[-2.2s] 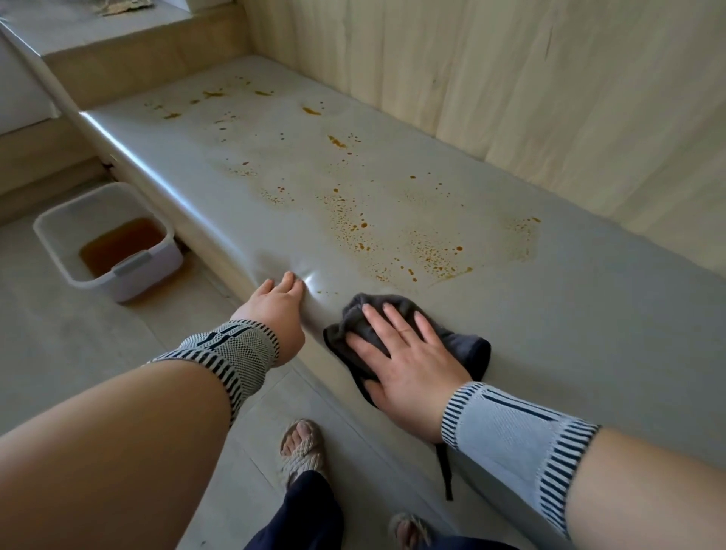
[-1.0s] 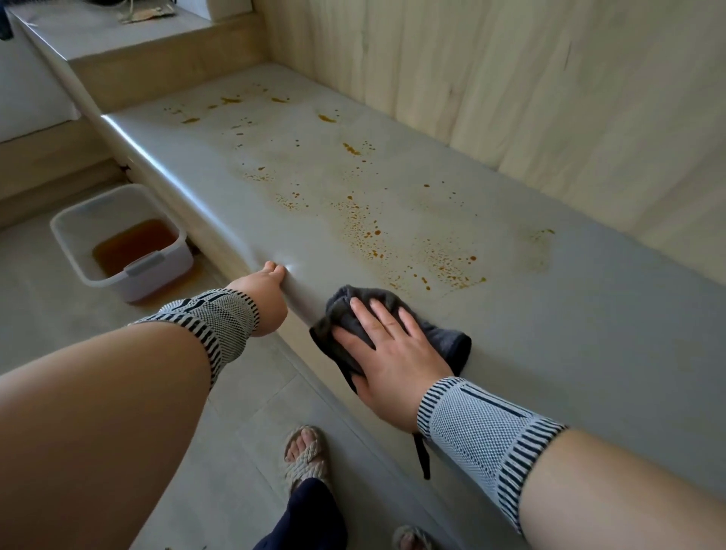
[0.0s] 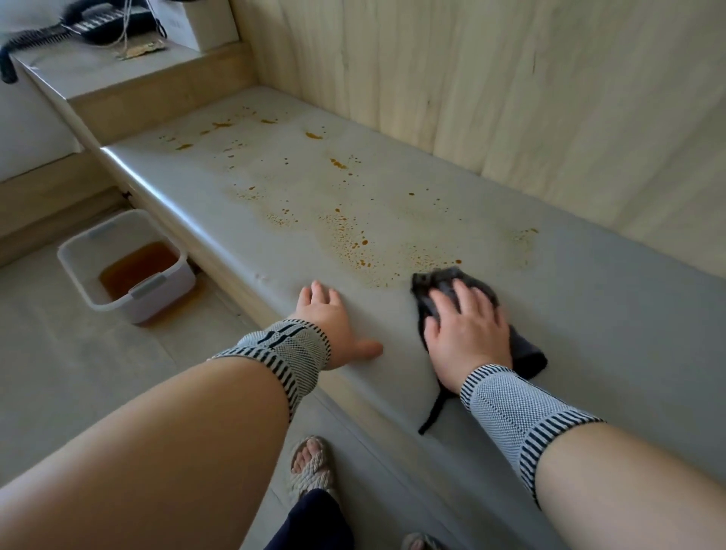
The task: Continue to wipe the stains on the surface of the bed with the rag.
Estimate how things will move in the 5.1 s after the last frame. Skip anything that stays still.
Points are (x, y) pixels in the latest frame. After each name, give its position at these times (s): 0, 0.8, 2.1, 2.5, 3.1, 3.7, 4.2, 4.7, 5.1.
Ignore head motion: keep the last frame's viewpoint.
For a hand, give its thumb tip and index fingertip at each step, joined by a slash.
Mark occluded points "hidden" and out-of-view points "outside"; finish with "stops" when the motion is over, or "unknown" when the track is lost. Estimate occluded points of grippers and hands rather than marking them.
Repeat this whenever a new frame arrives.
dark gray rag: (471, 318) (467, 320) (439, 317) (495, 306) (506, 274) (448, 283) (489, 265) (443, 281) (420, 293)
left hand: (380, 342)/(331, 286) (381, 348)/(331, 284) (380, 327)/(331, 283) (357, 282)/(313, 270) (356, 283)/(313, 271) (356, 283)/(314, 270) (356, 283)/(313, 271) (359, 283)/(327, 265) (332, 267)/(323, 256)
right hand: (426, 314)/(428, 286) (443, 334)/(431, 316) (420, 338)/(400, 319) (476, 319)/(460, 304) (474, 266)/(472, 246) (436, 301)/(419, 291) (460, 265)/(455, 245) (426, 298)/(409, 287) (389, 317)/(376, 292)

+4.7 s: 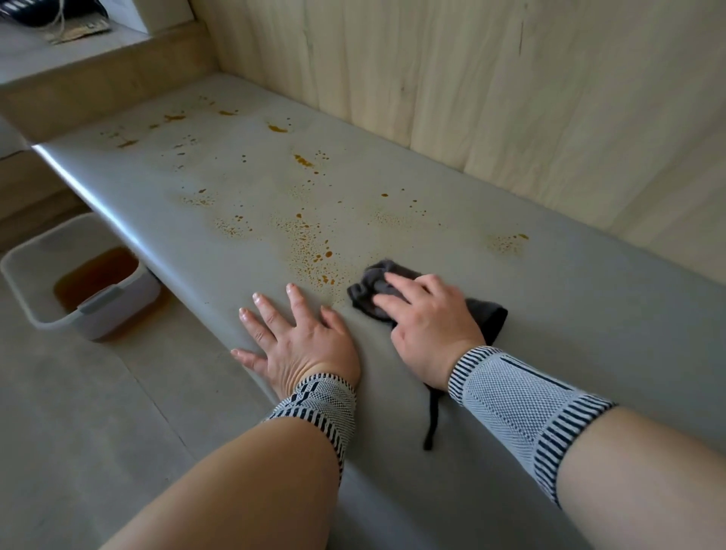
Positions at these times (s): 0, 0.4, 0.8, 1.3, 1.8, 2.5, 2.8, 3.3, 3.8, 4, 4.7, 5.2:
dark gray rag: (417, 301) (391, 317) (385, 274) (375, 278) (335, 282) (330, 264) (374, 261) (375, 272) (529, 276) (478, 273) (542, 253) (529, 241)
left hand: (320, 305)/(283, 282) (287, 286)/(280, 272) (288, 292)/(267, 267) (282, 293)/(263, 264) (278, 295)/(256, 266) (277, 297)/(254, 265) (284, 297)/(274, 261) (292, 294)/(278, 266) (390, 272)/(373, 239) stops
right hand: (397, 323)/(379, 307) (353, 347)/(340, 314) (343, 294)/(342, 252) (326, 289)/(332, 248) (312, 300)/(290, 271) (305, 275)/(283, 251) (342, 267)/(331, 241) (355, 287)/(339, 257) (495, 268)/(495, 243) (444, 273)/(439, 245) (513, 248)/(514, 227) (504, 237)/(502, 220)

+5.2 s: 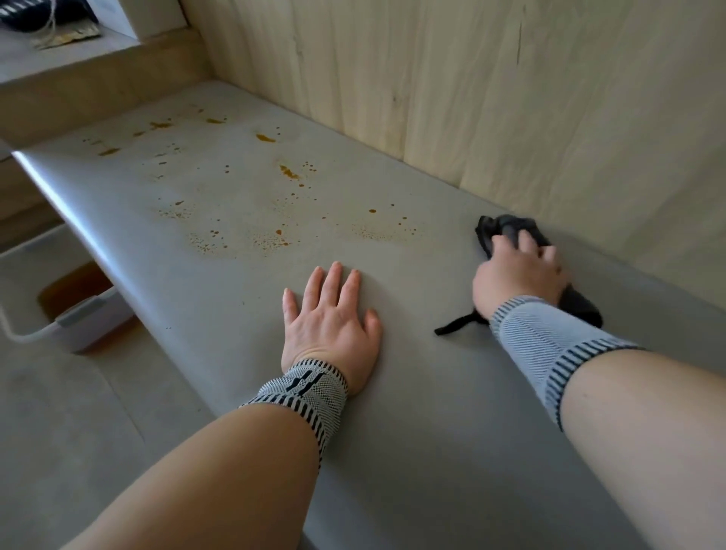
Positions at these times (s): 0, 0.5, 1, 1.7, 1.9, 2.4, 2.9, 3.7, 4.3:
dark gray rag: (528, 265) (475, 261) (466, 267) (501, 235) (449, 235) (448, 254) (445, 273) (466, 256) (502, 245)
right hand: (500, 260)/(499, 240) (438, 260)/(433, 236) (430, 274)/(421, 248) (475, 234)/(467, 212) (420, 240)/(409, 217) (414, 269)/(407, 237) (436, 252)/(422, 238) (469, 225)/(485, 234) (462, 261)/(485, 231)

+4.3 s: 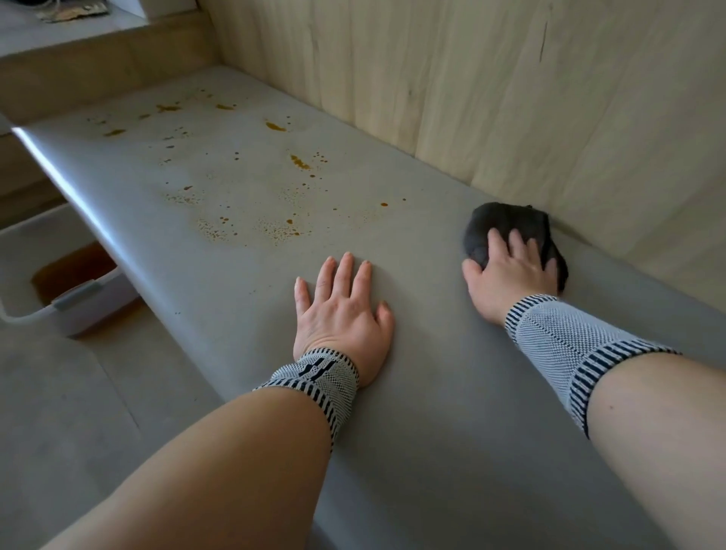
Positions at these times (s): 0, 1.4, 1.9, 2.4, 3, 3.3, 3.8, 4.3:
dark gray rag: (514, 244) (250, 280) (194, 269) (202, 255) (243, 272) (255, 263) (315, 259) (358, 240)
left hand: (381, 296)/(362, 254) (143, 271)/(176, 232) (129, 281)/(161, 242) (143, 295)/(167, 254) (139, 297)/(166, 249) (137, 301)/(158, 245) (269, 253)/(271, 197) (321, 272)/(297, 208)
right hand: (473, 258)/(496, 230) (228, 317)/(224, 281) (159, 308)/(157, 268) (162, 297)/(171, 251) (224, 306)/(230, 274) (218, 288)/(238, 268) (291, 297)/(290, 264) (351, 257)/(346, 247)

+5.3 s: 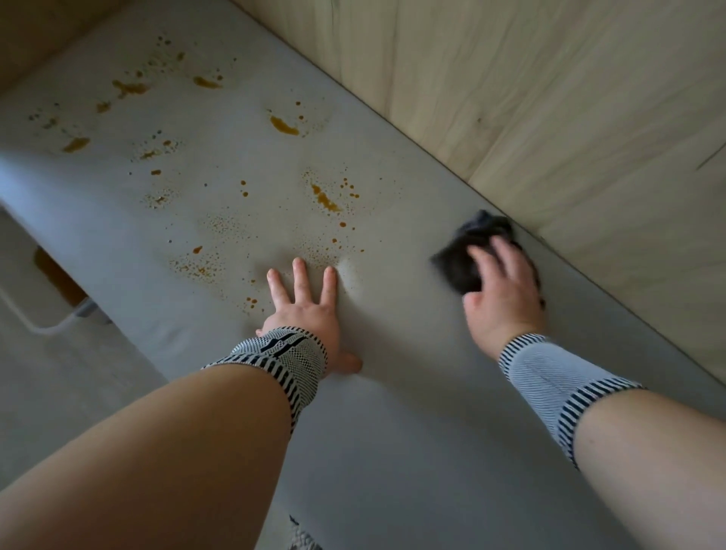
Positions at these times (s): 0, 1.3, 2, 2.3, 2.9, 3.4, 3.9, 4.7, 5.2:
dark gray rag: (488, 259) (406, 271) (471, 227) (403, 252) (418, 222) (388, 217) (361, 214) (406, 172) (390, 167)
left hand: (362, 365)/(329, 265) (363, 365)/(330, 266) (363, 365)/(328, 265) (362, 364)/(329, 266) (303, 320)/(249, 232) (307, 336)/(244, 244) stops
right hand: (479, 290)/(478, 249) (394, 296)/(376, 258) (452, 253)/(469, 214) (414, 273)/(396, 247) (401, 250)/(400, 218) (367, 246)/(370, 222) (349, 242)/(339, 206) (395, 196)/(403, 154) (379, 192)/(382, 150)

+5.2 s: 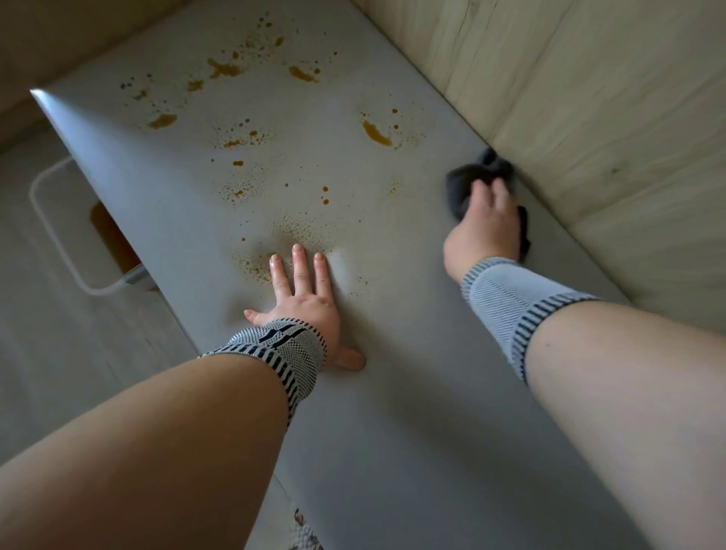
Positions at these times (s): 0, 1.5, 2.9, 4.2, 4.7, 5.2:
dark gray rag: (485, 198) (417, 324) (261, 363) (289, 316) (259, 310) (233, 313)
left hand: (366, 365)/(315, 257) (338, 359)/(323, 256) (219, 349)/(246, 244) (197, 309)/(249, 244) (192, 300)/(219, 212) (178, 301)/(209, 213)
right hand: (468, 223)/(479, 178) (386, 355)/(405, 314) (239, 398)/(242, 352) (263, 345)/(280, 308) (247, 361)/(250, 311) (226, 347)/(214, 306)

